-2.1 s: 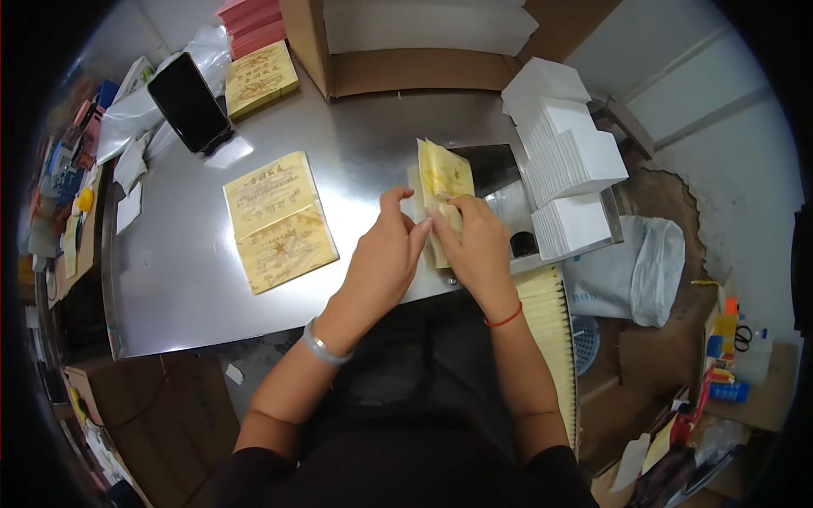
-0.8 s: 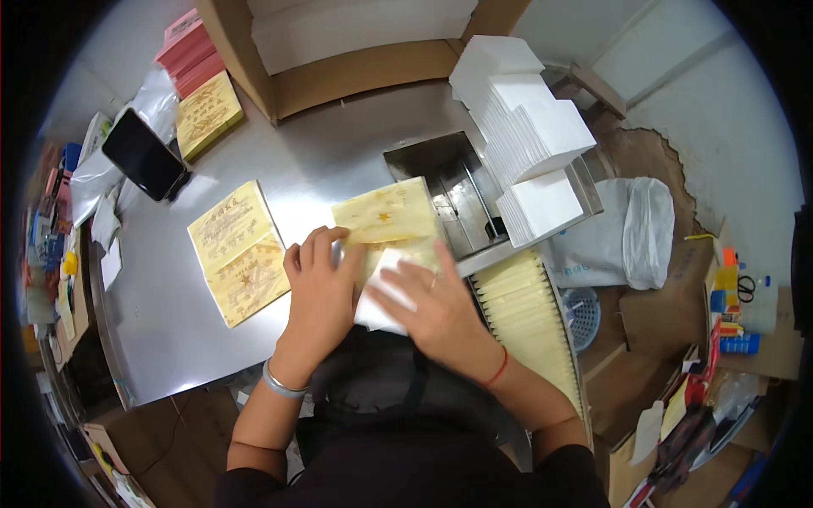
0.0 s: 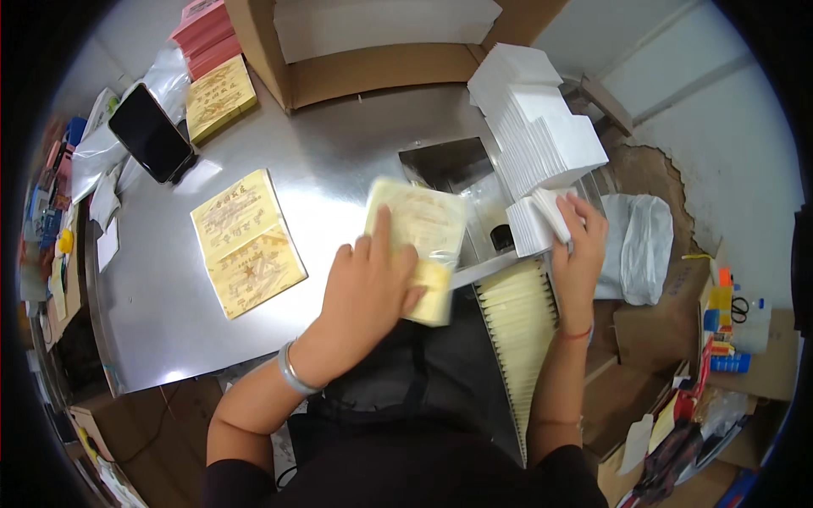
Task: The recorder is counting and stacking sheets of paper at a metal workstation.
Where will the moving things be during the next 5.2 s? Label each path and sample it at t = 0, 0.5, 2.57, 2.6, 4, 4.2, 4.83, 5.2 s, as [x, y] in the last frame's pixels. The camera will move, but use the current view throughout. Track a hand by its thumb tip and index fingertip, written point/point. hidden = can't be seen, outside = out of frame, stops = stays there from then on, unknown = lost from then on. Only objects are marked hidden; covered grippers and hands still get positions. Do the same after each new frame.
yellow printed sleeve: [413, 248] [439, 195] hidden hidden hidden hidden hidden hidden
yellow printed sleeve: [248, 243] [248, 243] [429, 250] [429, 245] hidden hidden hidden hidden
yellow printed sleeve: hidden hidden [252, 242] [252, 242] [410, 228] [413, 235] [410, 248] [433, 260]
white folded napkins: hidden hidden [421, 255] [424, 239] hidden hidden hidden hidden
white folded napkins: hidden hidden hidden hidden [398, 249] [425, 229] hidden hidden
left hand: [411, 293]/[402, 259] [419, 317]/[439, 281] [401, 282]/[421, 238] [411, 287]/[435, 243] [400, 280]/[399, 265] [407, 290]/[418, 269] [400, 278]/[401, 251] [407, 282]/[414, 253]
right hand: [548, 231]/[550, 203] [443, 218]/[448, 215] [421, 270]/[415, 255] [425, 252]/[420, 239] [415, 254]/[403, 230] [524, 180]/[518, 164] [558, 153]/[553, 142] [567, 164]/[566, 141]

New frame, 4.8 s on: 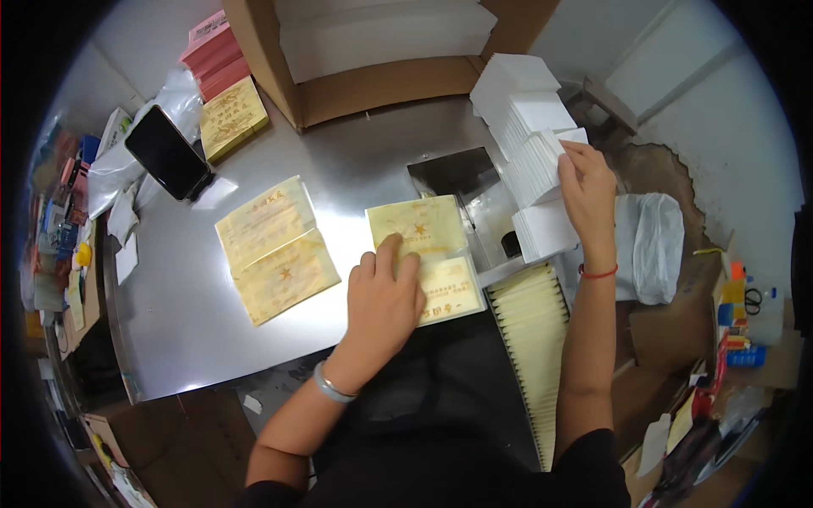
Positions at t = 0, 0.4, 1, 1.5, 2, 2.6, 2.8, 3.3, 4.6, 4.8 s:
yellow printed sleeve: [426, 258] [448, 268] [468, 219] [501, 227] hidden hidden hidden hidden hidden hidden
yellow printed sleeve: [276, 249] [276, 249] [276, 249] [300, 254] [402, 263] [418, 253] [422, 260] [448, 195] hidden hidden
yellow printed sleeve: hidden hidden hidden [268, 259] [268, 259] [268, 259] [268, 259] [268, 259] [419, 262] [408, 257]
white folded napkins: hidden hidden hidden [549, 231] [411, 302] hidden hidden hidden hidden hidden
left hand: [417, 287]/[417, 261] [424, 291]/[429, 263] [389, 298]/[370, 255] [299, 256]/[284, 246] [379, 302]/[382, 268] [427, 283]/[415, 244] [421, 300]/[411, 264] [439, 318]/[453, 285] [405, 298]/[416, 278] [421, 279]/[407, 243]
right hand: [564, 158]/[559, 148] [573, 168]/[571, 145] [484, 223]/[487, 219] [544, 239]/[548, 221] [420, 308]/[402, 288] [537, 237]/[541, 220] [553, 241]/[557, 216] [449, 217]/[459, 223] [511, 243]/[514, 226] [531, 238]/[535, 221]

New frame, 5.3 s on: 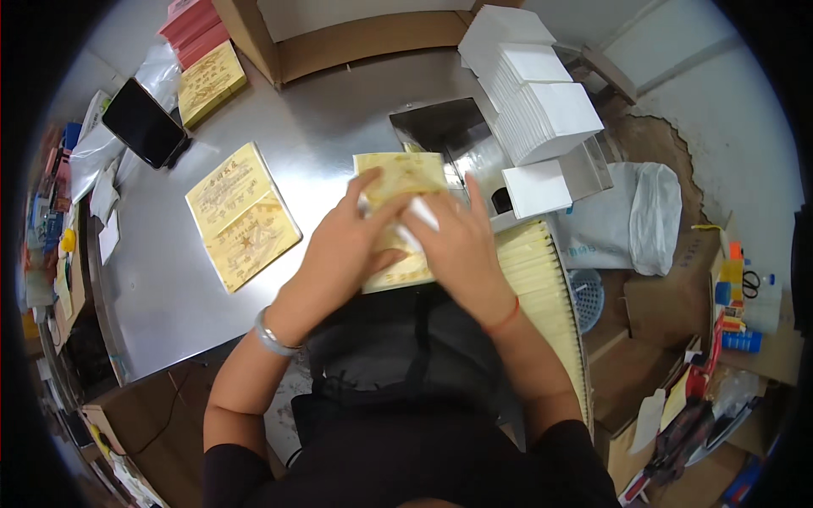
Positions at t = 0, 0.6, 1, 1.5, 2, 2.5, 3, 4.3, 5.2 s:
yellow printed sleeve: [401, 218] [491, 189] [491, 189] hidden hidden hidden hidden hidden hidden
yellow printed sleeve: [243, 216] [249, 205] [396, 209] [404, 210] [417, 214] [458, 179] [458, 179] hidden hidden
yellow printed sleeve: hidden hidden [226, 224] [226, 224] [226, 224] [226, 224] [305, 212] [406, 222] [485, 172]
yellow printed sleeve: hidden hidden hidden hidden hidden hidden [226, 219] [226, 219] [247, 213]
white folded napkins: [537, 187] [525, 183] [393, 272] hidden hidden hidden hidden hidden hidden
white folded napkins: hidden hidden hidden [556, 98] [396, 265] hidden hidden hidden hidden
stack of white napkins: [550, 121] [550, 121] [550, 121] [537, 129] [546, 157] stops
left hand: [390, 249]/[416, 197] [281, 229]/[261, 223] [368, 267]/[366, 222] [435, 239]/[419, 201] [385, 255]/[396, 208] [311, 251]/[291, 206] [335, 234]/[316, 224] [389, 259]/[394, 216] [251, 238]/[237, 227]
right hand: [414, 231]/[402, 214] [523, 195]/[529, 181] [408, 265]/[392, 243] [553, 106]/[553, 105] [425, 261]/[409, 239] [538, 140]/[546, 128] [562, 152]/[562, 133] [464, 248]/[446, 223] [545, 163]/[548, 151]

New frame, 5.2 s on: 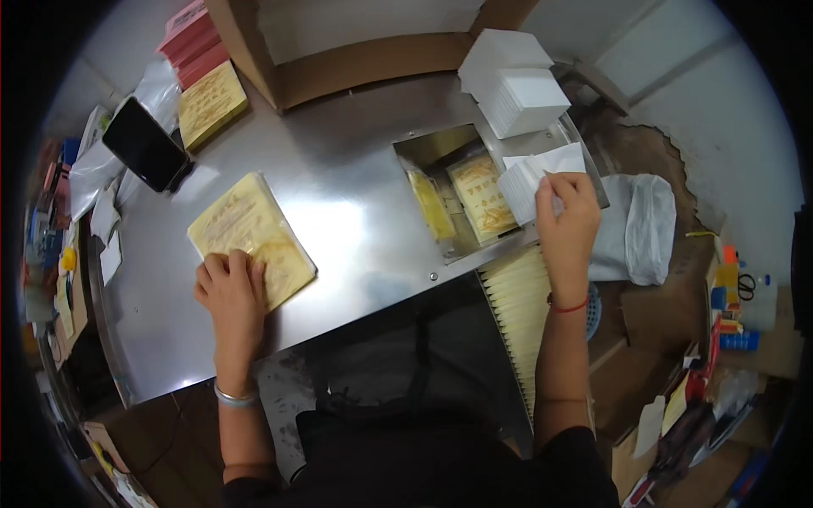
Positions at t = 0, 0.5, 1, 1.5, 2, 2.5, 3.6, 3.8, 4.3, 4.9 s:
yellow printed sleeve: [252, 241] [405, 238] [399, 241] [420, 230] [475, 204] [475, 204] hidden hidden hidden hidden
yellow printed sleeve: hidden [249, 242] [249, 242] [249, 242] [249, 242] [346, 238] [386, 217] [374, 216] [401, 234] [419, 223]
white folded napkins: [554, 169] [410, 286] hidden hidden hidden hidden hidden hidden hidden hidden
white folded napkins: hidden [557, 176] [557, 171] [409, 285] hidden hidden hidden hidden hidden hidden
white folded napkins: hidden hidden hidden hidden [554, 175] [539, 177] [382, 196] [353, 184] hidden hidden
white folded napkins: hidden hidden hidden hidden hidden hidden hidden hidden [551, 174] [411, 282]
left hand: [254, 264]/[240, 253] [391, 285]/[386, 253] [403, 274]/[394, 241] [383, 269]/[396, 230] [340, 275]/[307, 221] [350, 264]/[340, 253] [370, 235]/[387, 210] [356, 234]/[363, 198] [409, 261]/[383, 219] [377, 262]/[395, 220]
right hand: [541, 186]/[544, 174] [426, 287]/[409, 268] [540, 189]/[540, 170] [422, 289]/[405, 268] [524, 191]/[531, 183] [537, 198]/[536, 173] [484, 179]/[499, 171] [479, 179]/[494, 169] [526, 192]/[533, 179] [431, 285]/[412, 260]

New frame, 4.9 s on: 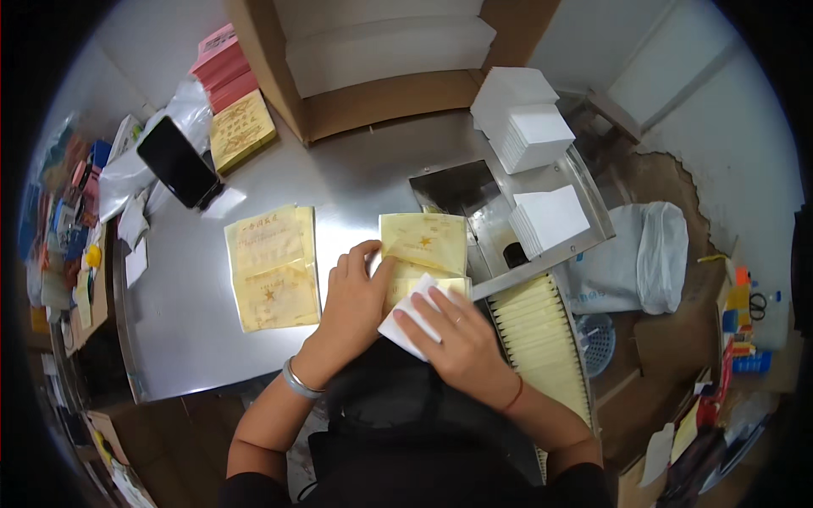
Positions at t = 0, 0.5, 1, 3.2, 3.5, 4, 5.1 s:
yellow printed sleeve: [423, 262] [455, 236] [455, 236] hidden hidden hidden hidden
yellow printed sleeve: [273, 268] [273, 268] [349, 258] [493, 230] [493, 230] hidden hidden
yellow printed sleeve: hidden hidden [266, 258] [278, 262] [400, 275] [415, 268] [442, 289]
white folded napkins: hidden hidden hidden [550, 215] [547, 222] [404, 288] hidden
left hand: [384, 297]/[401, 257] [332, 308]/[308, 255] [365, 289]/[347, 277] [301, 290]/[279, 261] [402, 295]/[384, 279] [413, 314]/[409, 294] [424, 306]/[422, 280]
right hand: [432, 321]/[414, 297] [510, 232]/[515, 222] [545, 230]/[549, 205] [542, 237]/[546, 225] [545, 233]/[546, 214] [431, 279]/[421, 256] [542, 245]/[539, 219]

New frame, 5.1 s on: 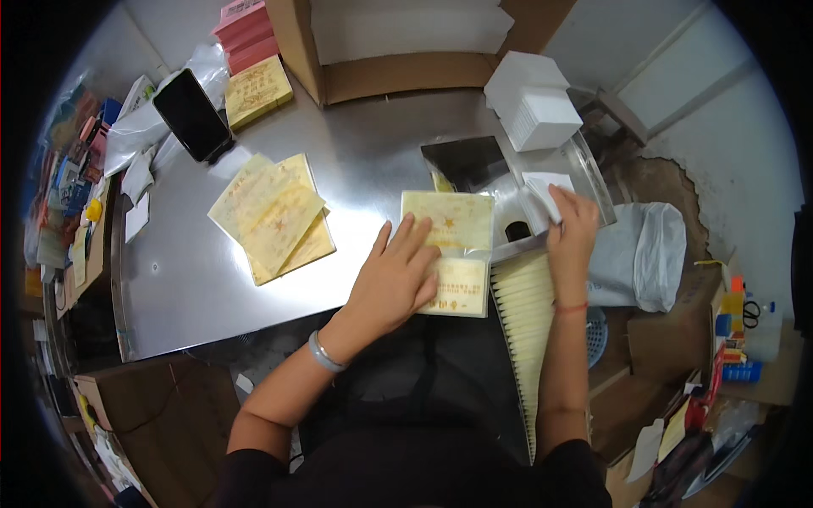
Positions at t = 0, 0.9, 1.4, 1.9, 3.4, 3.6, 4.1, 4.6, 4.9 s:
yellow printed sleeve: [446, 253] [497, 227] [497, 227] hidden hidden hidden hidden hidden hidden
yellow printed sleeve: [266, 213] [267, 205] [429, 232] [428, 225] [504, 208] [504, 208] hidden hidden hidden
yellow printed sleeve: [302, 235] [302, 235] [302, 235] [302, 235] [293, 210] [284, 210] [414, 216] [411, 223] [413, 227]
white folded napkins: hidden [545, 193] [527, 218] [429, 223] hidden hidden hidden hidden hidden
white folded napkins: hidden hidden hidden hidden [545, 199] [548, 200] [419, 267] [394, 227] hidden
white folded napkins: hidden hidden hidden hidden hidden hidden hidden [562, 111] [538, 112]
left hand: [427, 267]/[427, 241] [290, 233]/[269, 212] [422, 269]/[426, 238] [411, 271]/[418, 244] [313, 238]/[292, 201] [285, 233]/[273, 223] [385, 262]/[391, 217] [399, 276]/[402, 247] [427, 257]/[411, 215]
right hand: [545, 220]/[543, 193] [532, 211]/[535, 201] [517, 236]/[514, 208] [514, 219]/[514, 207] [525, 212]/[531, 203] [531, 217]/[538, 202] [430, 277]/[428, 256] [456, 202]/[446, 195] [527, 116]/[531, 119]

